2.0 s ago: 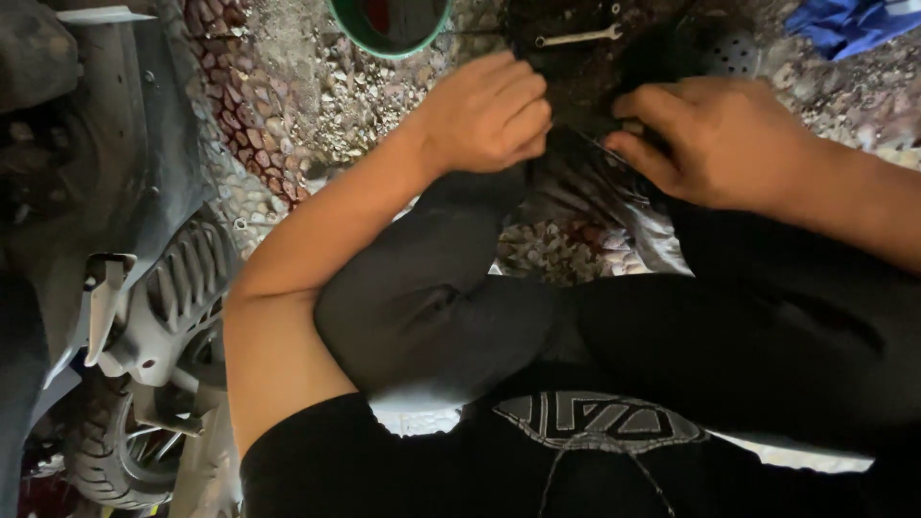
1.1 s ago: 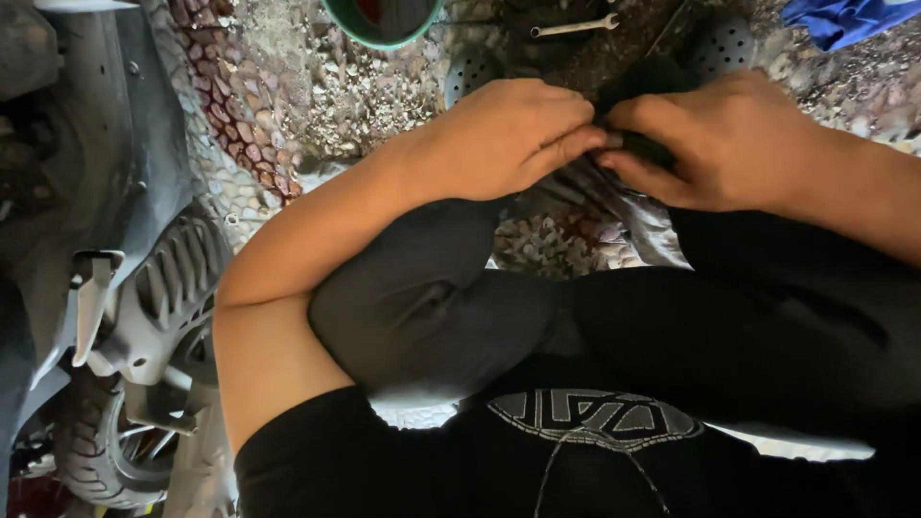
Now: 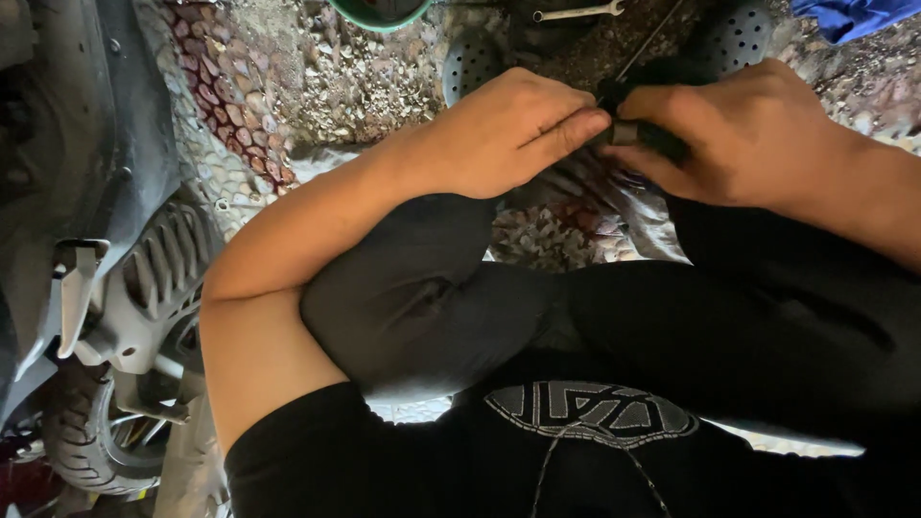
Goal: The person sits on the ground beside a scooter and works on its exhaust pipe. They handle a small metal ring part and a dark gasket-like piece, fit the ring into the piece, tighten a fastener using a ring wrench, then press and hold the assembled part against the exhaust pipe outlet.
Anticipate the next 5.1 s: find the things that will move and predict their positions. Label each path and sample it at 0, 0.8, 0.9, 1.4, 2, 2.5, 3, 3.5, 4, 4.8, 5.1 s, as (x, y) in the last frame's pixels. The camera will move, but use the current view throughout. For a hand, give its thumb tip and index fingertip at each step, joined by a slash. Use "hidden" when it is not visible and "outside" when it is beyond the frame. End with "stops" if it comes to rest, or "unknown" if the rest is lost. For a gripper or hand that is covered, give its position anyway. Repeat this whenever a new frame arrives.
dark green cloth: (655, 94) (657, 132) (657, 133) (655, 126) (655, 101) (654, 89) (648, 87) (686, 62) (657, 68) (646, 59) (640, 61)
left hand: (598, 128)/(573, 135) (600, 130)/(568, 138) (597, 130)/(563, 141) (597, 128)/(560, 138) (598, 133)/(564, 139) (596, 134)/(562, 143) (592, 138)/(556, 144) (599, 113)/(570, 121) (609, 79)/(582, 78) (599, 86)/(581, 72) (599, 90)/(578, 75)
right hand: (626, 167)/(638, 107) (621, 169)/(635, 109) (628, 168)/(636, 103) (622, 167)/(637, 101) (628, 166)/(637, 106) (624, 171)/(635, 112) (626, 165)/(632, 113) (630, 140)/(635, 88) (626, 110)/(634, 51) (628, 94)/(635, 53) (630, 91)/(623, 51)

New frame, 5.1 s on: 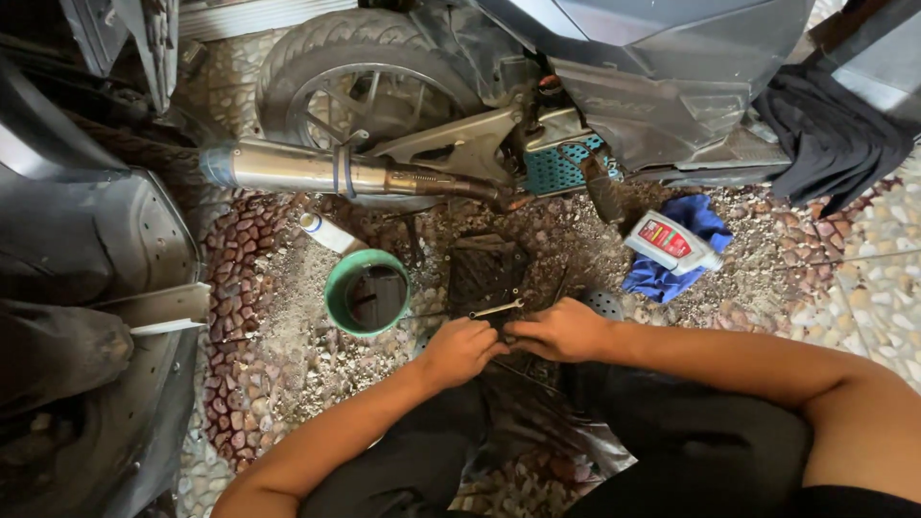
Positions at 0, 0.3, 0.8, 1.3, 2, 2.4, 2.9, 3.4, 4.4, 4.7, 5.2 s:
dark green cloth: (521, 334) (523, 338) (524, 340) (519, 341) (532, 333) (534, 345) (537, 359) (533, 352) stops
left hand: (505, 352)/(490, 346) (504, 352)/(488, 347) (500, 361)/(480, 354) (500, 357)/(483, 354) (495, 349)/(502, 329) (517, 348)/(512, 320) (519, 365)/(512, 342) (515, 337)/(510, 327) (516, 337)/(505, 336) (518, 344)/(499, 337) (516, 345)/(499, 337)
right hand: (522, 350)/(510, 330) (520, 352)/(509, 329) (515, 361)/(508, 332) (514, 357)/(508, 336) (522, 346)/(516, 329) (517, 333)/(518, 333) (526, 352)/(521, 345) (523, 345)/(520, 331) (522, 331)/(524, 330) stops

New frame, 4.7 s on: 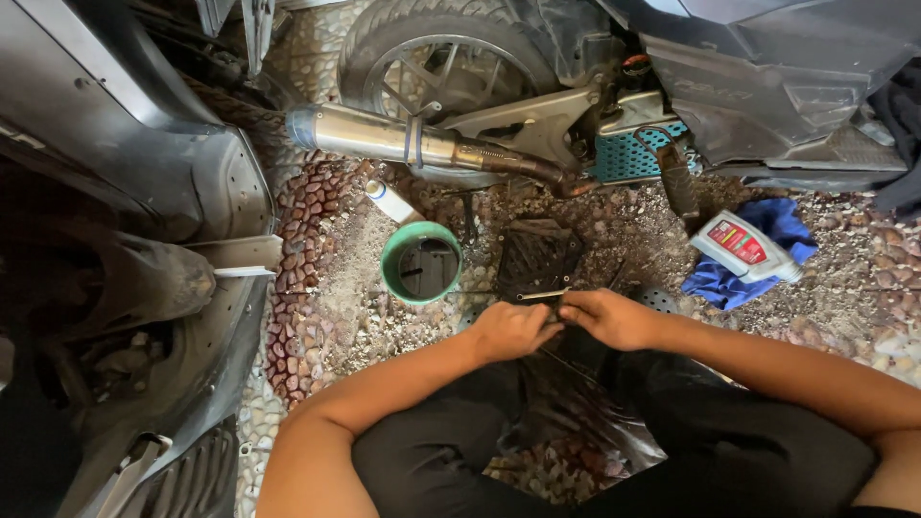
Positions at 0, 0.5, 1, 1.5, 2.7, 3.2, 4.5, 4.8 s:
dark green cloth: (576, 340) (572, 337) (574, 338) (577, 339) (577, 343) (584, 336) (600, 313) (597, 316)
small hollow metal cylinder: hidden hidden hidden hidden (552, 320) (568, 295) (550, 282) (547, 284)
left hand: (558, 331)/(541, 320) (557, 331)/(541, 319) (558, 333)/(550, 308) (560, 333)/(548, 309) (562, 339)/(548, 313) (561, 302)/(556, 283) (552, 304)/(554, 271) (555, 302)/(559, 270)
right hand: (563, 316)/(566, 319) (564, 318)/(566, 315) (565, 321)/(567, 313) (567, 323)/(566, 312) (567, 327)/(570, 319) (583, 304)/(584, 296) (591, 304)/(579, 278) (596, 302)/(582, 283)

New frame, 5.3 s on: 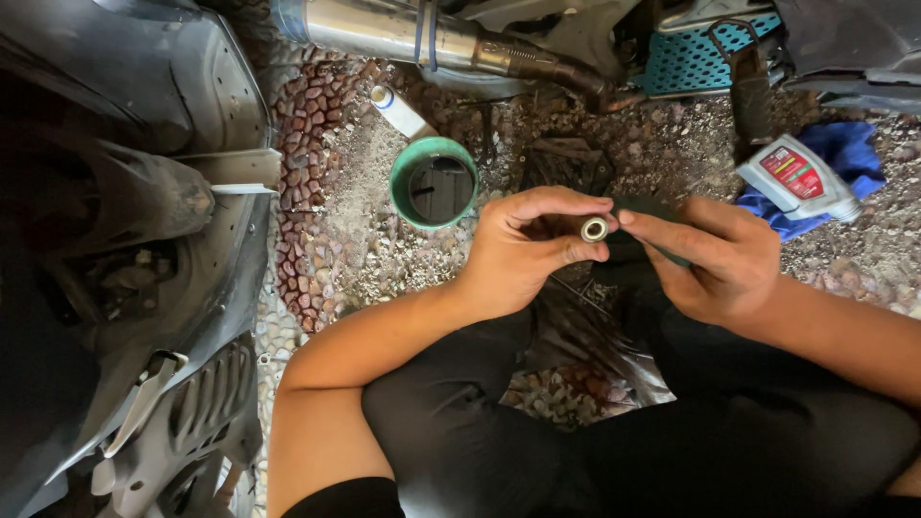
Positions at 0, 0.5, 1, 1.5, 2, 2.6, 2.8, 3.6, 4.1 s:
dark green cloth: (645, 252) (647, 246) (639, 247) (640, 254) (630, 256) (628, 255) (627, 258) (628, 252) (609, 276)
small hollow metal cylinder: (593, 229) (600, 227) (593, 209) (599, 225) (595, 232) (596, 233) (588, 233) (594, 236) (586, 240)
left hand: (599, 251)/(604, 209) (607, 253)/(613, 208) (601, 235)/(609, 191) (589, 234)/(610, 209) (586, 245)/(584, 226) (588, 244)/(592, 221) (589, 250)/(584, 220) stops
right hand: (643, 236)/(629, 217) (639, 237)/(637, 211) (625, 238)/(619, 216) (614, 245)/(614, 220) (607, 253)/(610, 226) (608, 252)/(609, 229) (609, 251)/(606, 236) (612, 237)/(612, 216) (596, 245)/(593, 238)

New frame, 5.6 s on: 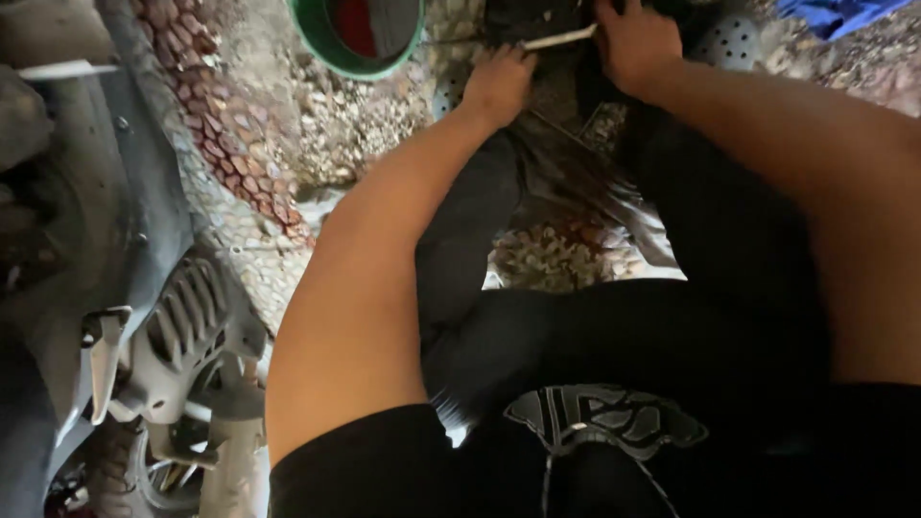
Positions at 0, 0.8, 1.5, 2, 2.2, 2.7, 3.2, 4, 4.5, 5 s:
silver combination wrench: (560, 39) (560, 39) hidden hidden hidden hidden hidden (617, 68) (676, 56) (708, 135)
dark green cloth: (597, 75) (563, 60) (595, 62) (595, 62) (595, 62) (595, 62) (595, 62) (595, 62) (595, 62) hidden
small hex-head bolt: hidden hidden hidden hidden hidden hidden hidden (523, 69) (534, 89) (540, 182)
left hand: (520, 82)/(530, 58) (527, 98)/(535, 79) (531, 84)/(547, 62) (512, 97)/(543, 75) (509, 105)/(539, 82) (550, 35)/(569, 20) (540, 54)/(563, 25) (517, 73)/(526, 57) (529, 92)/(534, 69) (539, 181)/(526, 169)
right hand: (600, 39)/(601, 12) (608, 69)/(592, 29) unknown

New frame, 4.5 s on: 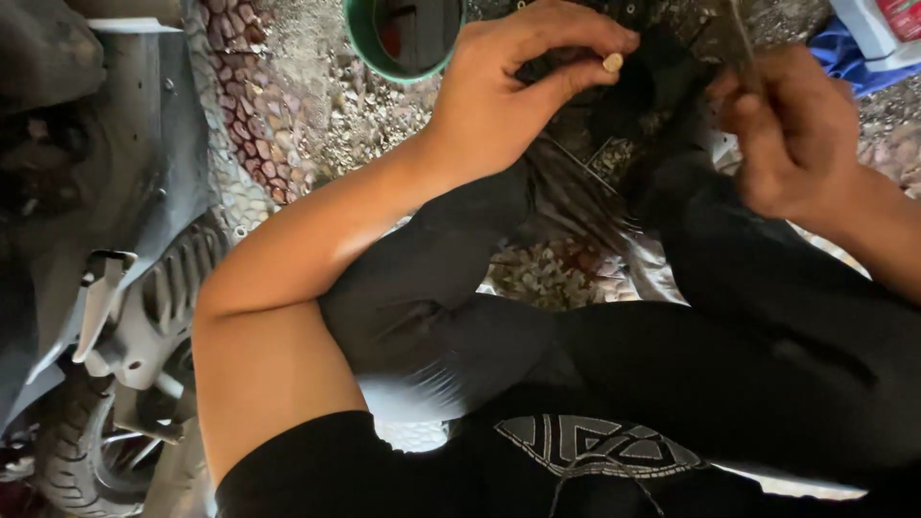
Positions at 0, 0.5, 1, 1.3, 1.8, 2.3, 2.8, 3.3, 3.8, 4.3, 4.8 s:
silver combination wrench: (744, 46) (769, 121) (756, 141) (746, 140) (755, 131) (752, 131) (747, 135) (737, 139) (735, 131) (722, 127) (696, 135)
small hex-head bolt: (612, 62) (635, 111) (638, 108) (631, 95) (633, 97) (660, 120) (660, 115) (659, 112) (654, 127) (649, 119) (631, 104)
left hand: (605, 66)/(618, 41) (629, 117)/(630, 92) (632, 115)/(638, 89) (627, 104)/(619, 80) (632, 101)/(608, 88) (638, 115)/(647, 95) (631, 115)/(621, 101) (629, 114)/(605, 98) (629, 131)/(615, 117) (617, 115)/(645, 78) (605, 102)/(622, 66)
right hand: (747, 91)/(731, 84) (791, 148)/(789, 102) (783, 149)/(790, 118) (785, 147)/(785, 114) (792, 144)/(789, 120) (770, 151)/(784, 108) (773, 150)/(785, 107) (754, 156)/(766, 115) (753, 154)/(763, 109) (759, 146)/(763, 113) (694, 174)/(726, 125)

